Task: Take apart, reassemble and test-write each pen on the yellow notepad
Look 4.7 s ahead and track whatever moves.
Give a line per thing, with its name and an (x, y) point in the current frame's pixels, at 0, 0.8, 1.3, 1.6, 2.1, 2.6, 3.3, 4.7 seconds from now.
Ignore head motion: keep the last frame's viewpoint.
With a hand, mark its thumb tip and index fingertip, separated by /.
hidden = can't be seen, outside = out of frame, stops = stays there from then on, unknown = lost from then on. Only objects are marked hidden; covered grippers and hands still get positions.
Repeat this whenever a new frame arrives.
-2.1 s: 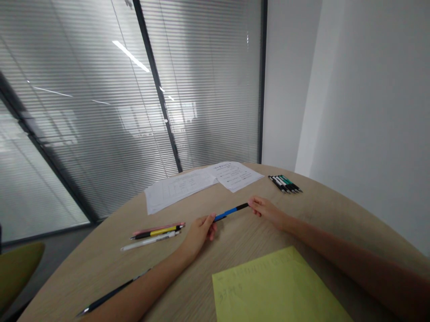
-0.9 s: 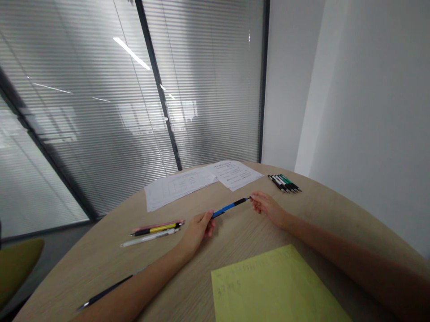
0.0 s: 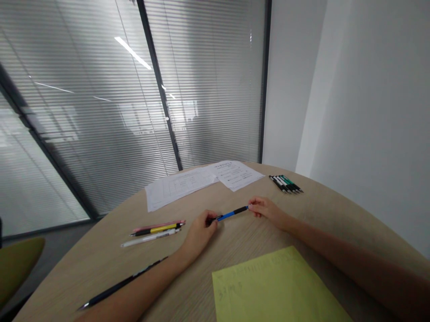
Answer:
blue pen barrel: (228, 215) (225, 227) (191, 238) (192, 238) (193, 238) (193, 238) (187, 246) (184, 251)
black rubber pen grip: (240, 210) (229, 226) (227, 227) (229, 229) (230, 230) (230, 229) hidden hidden
metal pen tip cone: (249, 207) (241, 218) (255, 197) stops
thin ink refill: hidden hidden hidden hidden hidden hidden (245, 227) (222, 222)
left hand: (216, 221)/(218, 220) (223, 233)/(230, 228) (225, 233)/(229, 229) (227, 234)/(231, 231) (230, 234)/(230, 234) (229, 234)/(229, 234) (227, 233)/(229, 230) (224, 236)/(223, 237)
right hand: (248, 208)/(248, 209) (242, 221)/(242, 223) (256, 199)/(254, 199) (257, 198)/(255, 199) (249, 206)/(250, 212) (238, 228)/(237, 230) (263, 222)/(265, 225) (249, 205)/(248, 204)

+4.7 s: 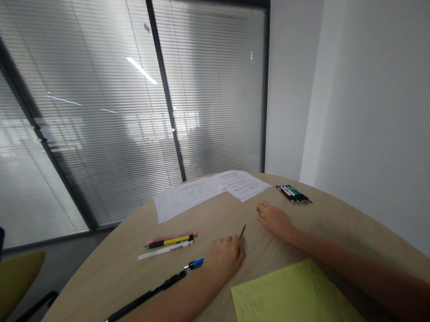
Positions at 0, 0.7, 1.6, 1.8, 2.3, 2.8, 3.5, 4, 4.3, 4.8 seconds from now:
blue pen barrel: (198, 263) (202, 260) (212, 244) (212, 246) (207, 252) (207, 253) (207, 252) (210, 254) (247, 237) (248, 239)
black rubber pen grip: hidden hidden (243, 241) (244, 240) (247, 236) (246, 231) (254, 211) (248, 209) stops
thin ink refill: (243, 232) (261, 222) (256, 212) stops
left hand: (238, 248)/(236, 248) (245, 248)/(243, 239) (241, 252)/(248, 239) (242, 249)/(247, 236) (238, 243)/(244, 240) (236, 240)/(243, 234) (237, 244)/(242, 242) (239, 244)/(247, 239) (240, 245)/(248, 239) (242, 245)/(243, 242)
right hand: (260, 215)/(258, 214) (275, 229)/(275, 232) (246, 245)/(247, 246) (248, 245)/(248, 246) (257, 227)/(255, 226) (255, 220)/(253, 221) (257, 208)/(251, 209) (252, 208)/(245, 202) (252, 225)/(248, 225) (260, 234)/(256, 232)

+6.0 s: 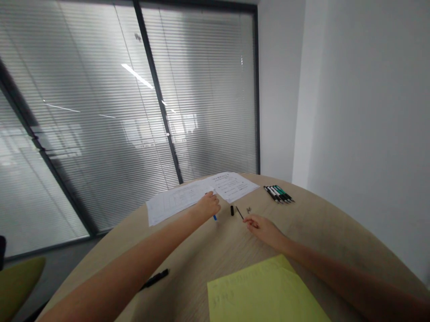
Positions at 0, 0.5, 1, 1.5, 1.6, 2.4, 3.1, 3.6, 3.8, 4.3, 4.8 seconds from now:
blue pen barrel: (215, 216) (212, 210) (213, 218) (217, 256) (213, 252) (210, 236) (204, 234) (206, 234) (207, 234) (217, 247) (221, 249)
small white plastic pen insert: hidden (215, 218) (215, 218) (216, 218) (216, 218) (216, 218) (216, 218) (219, 225) (221, 227) (242, 236) (238, 242)
left hand: (216, 208)/(214, 210) (214, 200)/(212, 203) (212, 222)/(215, 222) (223, 249)/(221, 252) (218, 245)/(219, 248) (210, 243)/(212, 244) (206, 239)/(208, 236) (206, 240)/(210, 238) (207, 240)/(211, 239) (210, 255)/(219, 246) (212, 259)/(221, 250)
right hand: (249, 225)/(243, 223) (250, 227)/(244, 224) (250, 227)/(244, 224) (251, 228)/(245, 225) (251, 228)/(245, 226) (251, 229)/(245, 228) (224, 228)/(221, 222) (219, 222)/(217, 222) (224, 227)/(223, 227) (248, 238)/(242, 232) (244, 241)/(243, 242)

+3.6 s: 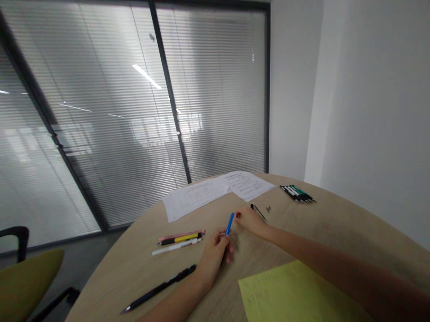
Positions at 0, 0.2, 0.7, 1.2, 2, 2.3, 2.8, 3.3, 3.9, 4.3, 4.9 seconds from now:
blue pen barrel: (228, 230) (229, 230) (240, 243) (244, 246) (247, 248) (241, 237) (241, 238) (242, 238) (245, 242) (244, 246) (237, 240)
black rubber pen grip: (253, 207) (253, 207) (253, 207) (253, 207) (253, 207) (253, 207) (253, 208) (260, 226) (260, 232) (252, 241) (245, 235)
small white plastic pen insert: (241, 221) (242, 224) (267, 233) (264, 239) hidden hidden hidden hidden hidden hidden hidden
left hand: (230, 236)/(232, 234) (231, 236)/(233, 235) (234, 251)/(242, 243) (236, 255)/(243, 247) (239, 256)/(245, 248) (237, 246)/(241, 238) (237, 246)/(240, 239) (237, 246)/(240, 241) (240, 249)/(244, 243) (241, 250)/(244, 244) (234, 245)/(237, 240)
right hand: (237, 219)/(235, 219) (244, 224)/(242, 224) (271, 235)/(264, 230) (267, 239)/(265, 240) (265, 245)/(257, 234) (269, 231)/(260, 220) (255, 209)/(248, 206) (266, 224)/(263, 221) (264, 230)/(262, 228) (258, 236)/(254, 235) (269, 215)/(268, 217)

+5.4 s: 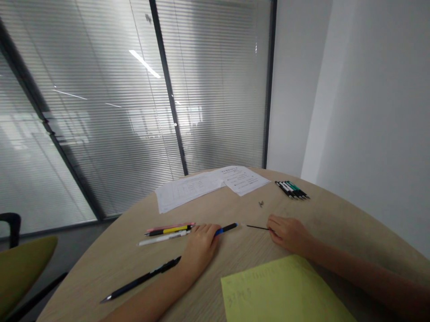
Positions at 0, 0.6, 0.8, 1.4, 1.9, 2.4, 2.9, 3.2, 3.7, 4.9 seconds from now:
blue pen barrel: (219, 232) (221, 234) (222, 235) (223, 235) (226, 238) stops
black rubber pen grip: (228, 227) (231, 230) (233, 232) (233, 232) (236, 235) (239, 235) (236, 231) stops
thin ink refill: (259, 227) (259, 228) (258, 231) (259, 229) (258, 231) (254, 228) (248, 225) (248, 228) (246, 225) hidden
small metal spring: (260, 205) (260, 205) (260, 205) (260, 205) (260, 205) (260, 205) hidden hidden hidden (252, 225)
left hand: (216, 235)/(221, 232) (217, 239)/(223, 234) (218, 240)/(225, 235) (218, 240)/(225, 236) (220, 243)/(227, 238) (227, 243)/(230, 238) stops
right hand: (273, 230)/(272, 233) (272, 229)/(273, 233) (272, 229)/(273, 234) (273, 227)/(274, 232) (273, 227)/(273, 233) (266, 225)/(262, 220) (264, 205)/(262, 207) (260, 206)/(261, 210) (256, 206)/(255, 207) (258, 224)/(256, 224)

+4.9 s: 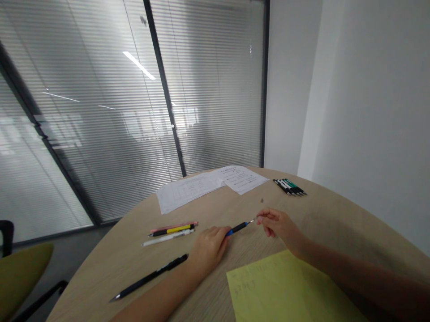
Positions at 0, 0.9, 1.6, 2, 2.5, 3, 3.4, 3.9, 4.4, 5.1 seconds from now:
blue pen barrel: (230, 233) (230, 234) (231, 235) (231, 236) (233, 236) (233, 238) (231, 234) (231, 234) (232, 238) (235, 241)
black rubber pen grip: (239, 227) (239, 228) (240, 230) (241, 230) (242, 231) (243, 232) (240, 229) (240, 229) (242, 234) (244, 236)
metal pen tip cone: (261, 200) (261, 200) (261, 200) (261, 200) (261, 200) (261, 200) (261, 200) (258, 208) (257, 230) (257, 231)
left hand: (227, 237)/(231, 232) (228, 239)/(232, 233) (229, 240)/(233, 234) (229, 241)/(233, 235) (230, 242)/(234, 236) (231, 242)/(235, 237) (228, 240)/(232, 234) (228, 240)/(232, 234) (230, 243)/(235, 238) (233, 245)/(236, 239)
right hand: (258, 220)/(257, 220) (257, 221)/(256, 221) (255, 224)/(256, 225) (254, 225)/(256, 228) (251, 229)/(252, 225) (251, 231)/(254, 230) (265, 202)/(261, 198) (260, 210)/(257, 209) (258, 232)/(258, 229) (258, 235)/(257, 231)

